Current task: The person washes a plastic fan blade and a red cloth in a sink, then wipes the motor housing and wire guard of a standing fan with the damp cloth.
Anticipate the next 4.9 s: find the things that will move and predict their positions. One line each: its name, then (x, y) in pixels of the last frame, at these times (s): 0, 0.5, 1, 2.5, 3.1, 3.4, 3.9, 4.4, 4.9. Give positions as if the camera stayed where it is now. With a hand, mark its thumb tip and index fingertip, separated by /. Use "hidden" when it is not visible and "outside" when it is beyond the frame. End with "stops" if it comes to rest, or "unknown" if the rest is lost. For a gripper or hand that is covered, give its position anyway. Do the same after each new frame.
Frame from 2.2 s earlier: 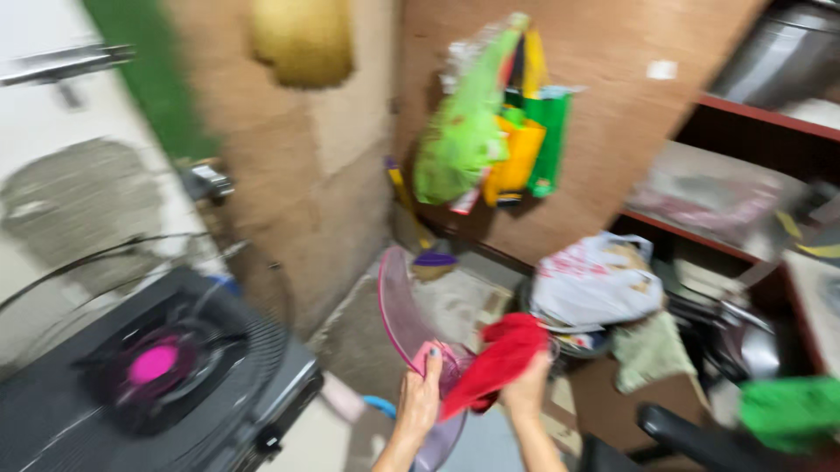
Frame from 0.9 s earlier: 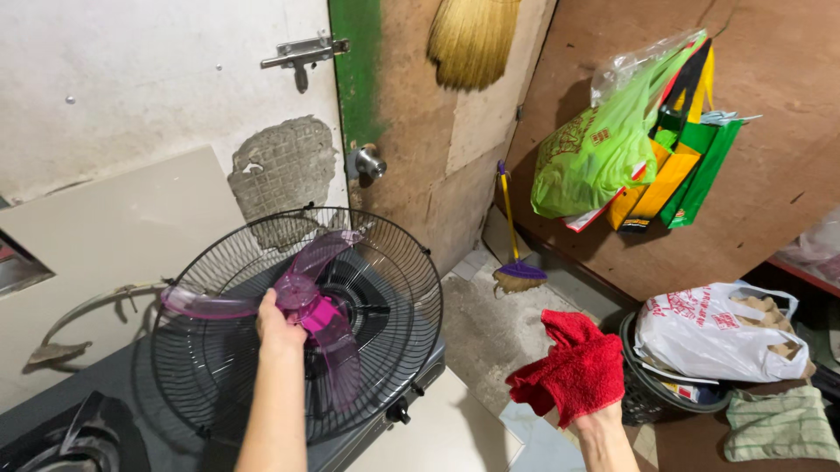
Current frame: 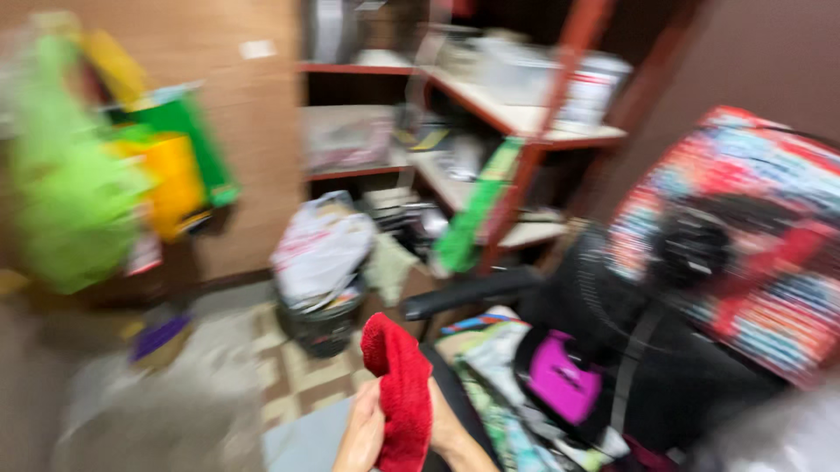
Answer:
red cloth: (400, 387) (625, 368) (691, 319) (677, 283) (669, 306) (678, 300) (665, 315) (683, 324) (647, 328)
black and magenta fan with wire guard: (676, 269) (676, 269) (676, 269) (680, 277) (682, 268) (685, 268) (685, 261) (696, 257) (696, 257)
left hand: (385, 390)/(395, 378) (544, 383)/(545, 367) (551, 286)/(535, 261) (550, 273)/(548, 263) (555, 264)/(555, 257) (557, 262)/(557, 256) (553, 266)/(540, 250) (651, 324)/(659, 319) (619, 304)/(641, 306)
right hand: (385, 393)/(381, 358) (639, 356)/(640, 325) (680, 308)/(704, 294) (677, 268)/(717, 268) (684, 296)/(714, 281) (685, 287)/(708, 272) (671, 307)/(688, 292) (671, 314)/(697, 291) (700, 333)/(713, 312)

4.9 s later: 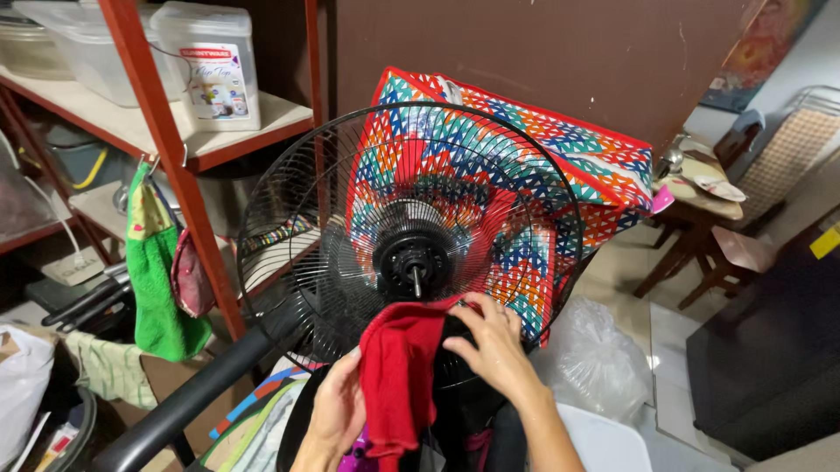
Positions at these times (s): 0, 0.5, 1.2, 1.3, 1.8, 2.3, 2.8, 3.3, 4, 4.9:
red cloth: (398, 367) (388, 286) (376, 280) (373, 287) (391, 289) (394, 287) (386, 287) (391, 280) (381, 322) (388, 286)
left hand: (358, 355)/(385, 340) (416, 306)/(409, 272) (400, 294)/(396, 278) (403, 297)/(397, 280) (417, 289)/(402, 261) (408, 288)/(402, 260) (401, 281)/(385, 253) (424, 267)/(387, 257) (396, 299)/(383, 289) (411, 279)/(405, 258)
right hand: (449, 344)/(452, 312) (490, 275)/(489, 256) (532, 258)/(537, 230) (531, 256)/(536, 229) (548, 236)/(557, 193) (565, 215)/(574, 171) (565, 204)/(543, 171) (564, 203)/(544, 172) (557, 206)/(546, 186) (560, 208)/(550, 188)

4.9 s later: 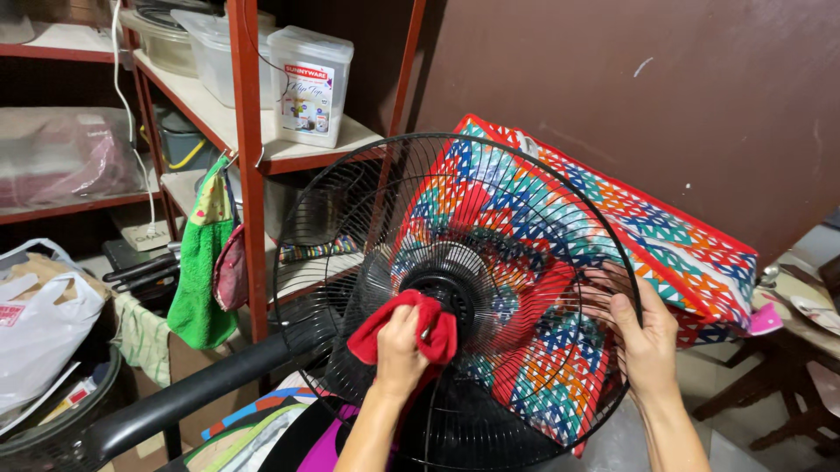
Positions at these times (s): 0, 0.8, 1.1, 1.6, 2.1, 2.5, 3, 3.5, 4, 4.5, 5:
red cloth: (407, 330) (411, 365) (400, 401) (428, 435) (401, 447) (397, 465) (392, 448) (357, 446) stops
black and magenta fan with wire guard: (438, 299) (439, 304) (439, 313) (440, 312) (440, 312) (440, 312) (440, 312) (441, 315) (444, 316) (443, 313) (444, 321)
left hand: (436, 328)/(434, 304) (429, 339)/(421, 334) (422, 381)/(418, 366) (434, 429)/(446, 422) (399, 438)/(407, 416) (420, 443)/(428, 444) (367, 370)/(374, 351) (418, 339)/(421, 312) (281, 280)/(297, 277) (285, 291)/(264, 270) (415, 348)/(424, 317)
right hand: (617, 293)/(608, 268) (616, 299)/(609, 275) (615, 308)/(630, 285) (473, 429)/(463, 406) (426, 467)/(418, 423) outside/(402, 435) (415, 442)/(423, 422) (450, 351)/(439, 302) (448, 350)/(435, 304) (446, 344)/(442, 301) (454, 353)/(455, 308)

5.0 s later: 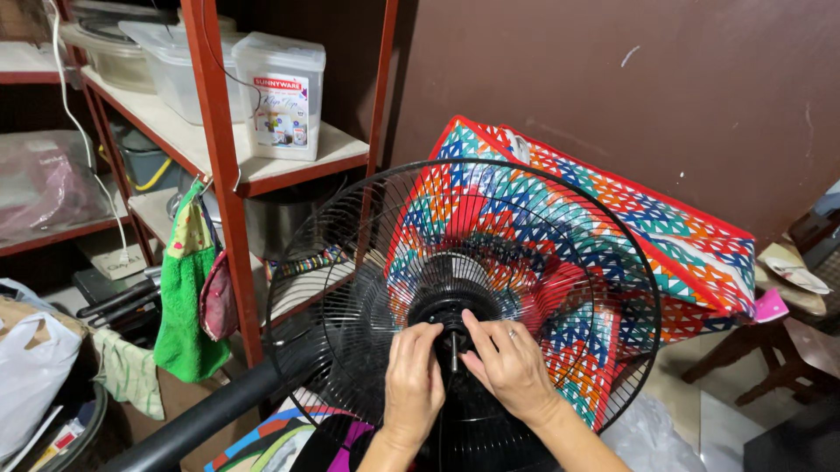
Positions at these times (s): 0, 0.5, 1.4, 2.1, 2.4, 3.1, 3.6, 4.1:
red cloth: (393, 471) (393, 471) (393, 471) outside outside (469, 452) (450, 437) (453, 393)
left hand: (431, 355)/(438, 324) (292, 328)/(282, 302) (277, 328)/(289, 317) outside outside (361, 389)/(362, 379) (426, 389)/(425, 387) (441, 333)/(445, 318)
right hand: (468, 355)/(468, 311) (469, 336)/(427, 315) (471, 336)/(436, 312) outside (450, 469)/(436, 457) (503, 405)/(506, 390) (507, 406)/(523, 404) (473, 359)/(503, 321)

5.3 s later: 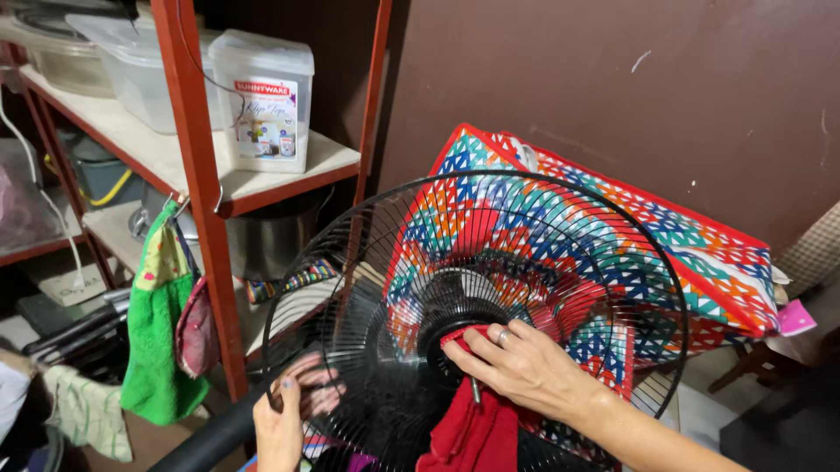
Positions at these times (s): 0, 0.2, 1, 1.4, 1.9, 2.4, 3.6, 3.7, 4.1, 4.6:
red cloth: (472, 413) (473, 414) (470, 395) (460, 418) (476, 471) outside outside outside outside outside
left hand: (288, 371)/(314, 357) (286, 372)/(313, 362) (286, 367)/(314, 363) (288, 375)/(314, 365) (290, 407)/(288, 381) outside outside/(403, 452) outside/(398, 459) outside/(383, 470) (453, 402)/(448, 367)
right hand: (484, 365)/(447, 340) (488, 365)/(455, 337) (487, 377)/(479, 331) (489, 395)/(500, 355) (494, 457)/(494, 420) outside/(483, 456) outside outside outside (498, 391)/(476, 350)

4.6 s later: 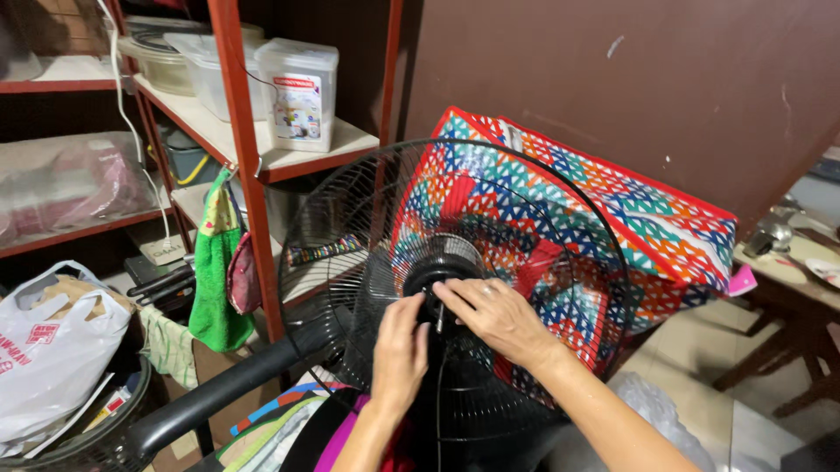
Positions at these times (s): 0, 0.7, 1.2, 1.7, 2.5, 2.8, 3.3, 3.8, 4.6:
red cloth: (398, 450) (398, 450) (398, 450) (398, 450) (398, 450) (398, 450) (398, 450) (398, 450) outside
black and magenta fan with wire guard: (441, 288) (442, 294) (448, 295) (446, 295) (450, 300) stops
left hand: (423, 324)/(419, 295) (432, 328)/(423, 299) (435, 323)/(439, 286) (430, 318)/(429, 288) (371, 312)/(343, 285) (302, 322)/(297, 305) (303, 321)/(309, 310) (302, 332)/(294, 315) outside/(388, 463)
right hand: (460, 319)/(441, 283) (449, 323)/(440, 288) (457, 326)/(465, 287) (457, 323)/(454, 281) (459, 319)/(437, 285) (452, 322)/(412, 293) (437, 307)/(423, 299) (464, 317)/(428, 296) (422, 460)/(425, 438)

